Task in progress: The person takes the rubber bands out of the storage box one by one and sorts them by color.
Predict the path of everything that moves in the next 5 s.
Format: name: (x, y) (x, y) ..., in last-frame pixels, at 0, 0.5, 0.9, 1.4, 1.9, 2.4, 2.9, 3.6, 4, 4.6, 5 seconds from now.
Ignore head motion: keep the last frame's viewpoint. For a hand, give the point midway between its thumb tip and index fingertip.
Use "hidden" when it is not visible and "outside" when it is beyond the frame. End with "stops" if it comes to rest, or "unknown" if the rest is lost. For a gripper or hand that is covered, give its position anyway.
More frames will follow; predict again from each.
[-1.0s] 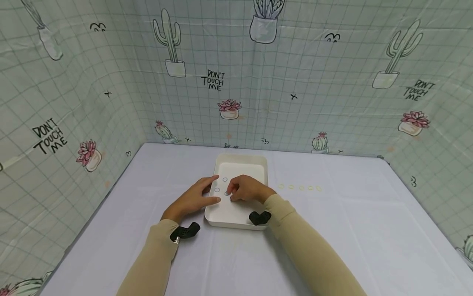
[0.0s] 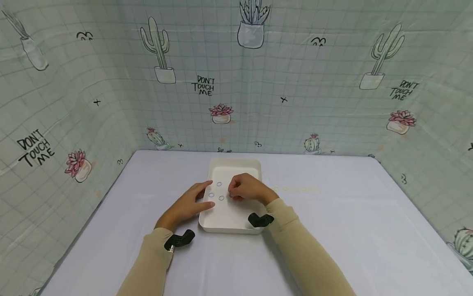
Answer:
small blue rubber band: (229, 196) (234, 190) (242, 185) (253, 183) (261, 185) (272, 185) (278, 187) (276, 194) stops
right hand: (233, 192) (236, 186) (244, 181) (255, 179) (263, 180) (274, 179) (279, 180) (277, 191) stops

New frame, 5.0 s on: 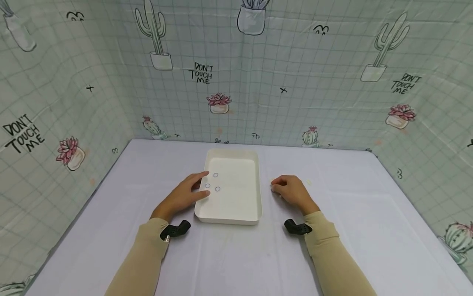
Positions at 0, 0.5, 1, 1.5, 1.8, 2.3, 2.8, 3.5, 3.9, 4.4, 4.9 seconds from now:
small blue rubber band: (217, 189) (217, 189) (217, 189) (217, 189) (217, 189) (217, 189) (217, 189) (217, 189) (217, 189) (217, 189) (224, 177)
right hand: (274, 185) (276, 183) (276, 180) (257, 167) (238, 168) (222, 180) (221, 182) (223, 184) (222, 183) (220, 187) (227, 176)

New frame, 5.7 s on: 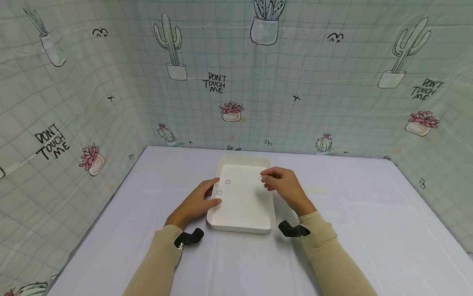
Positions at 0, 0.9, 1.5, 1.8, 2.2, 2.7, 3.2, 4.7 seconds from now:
small blue rubber band: (262, 179) (297, 191) (296, 194) (296, 196) stops
right hand: (263, 175) (297, 188) (297, 192) (297, 193) (297, 193) (296, 194) (297, 193) (299, 184)

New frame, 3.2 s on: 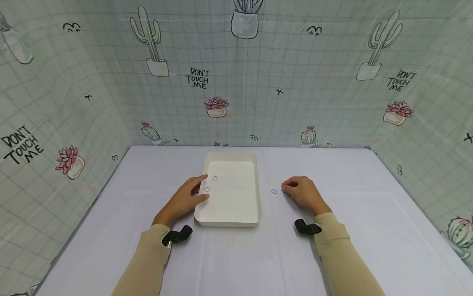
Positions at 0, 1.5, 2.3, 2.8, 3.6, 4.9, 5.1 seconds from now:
right hand: (284, 186) (286, 177) (282, 173) (262, 168) (239, 164) (219, 174) (219, 175)

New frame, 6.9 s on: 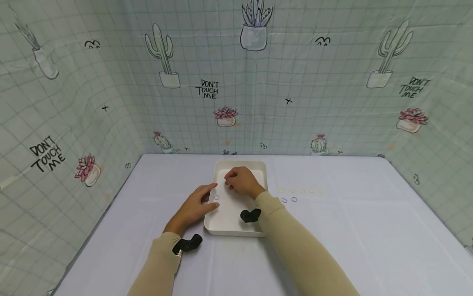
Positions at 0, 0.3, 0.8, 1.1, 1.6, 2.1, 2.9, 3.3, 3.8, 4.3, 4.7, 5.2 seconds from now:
small blue rubber band: (226, 182) (232, 175) (240, 180) (249, 184) (264, 189) (281, 190) (297, 194) (303, 196) stops
right hand: (228, 179) (233, 172) (242, 177) (251, 180) (267, 184) (282, 188) (299, 190) (304, 192) (303, 195) (305, 195) stops

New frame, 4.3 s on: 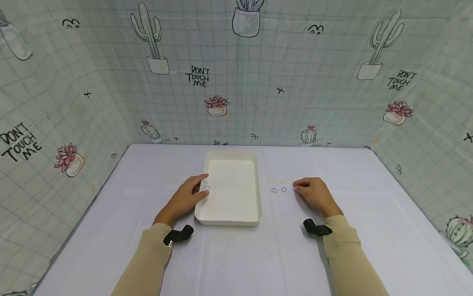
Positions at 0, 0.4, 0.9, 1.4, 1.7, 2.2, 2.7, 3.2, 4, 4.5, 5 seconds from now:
right hand: (295, 186) (296, 185) (297, 183) (299, 181) (296, 179) (281, 179) (261, 174) (236, 168) (213, 181) stops

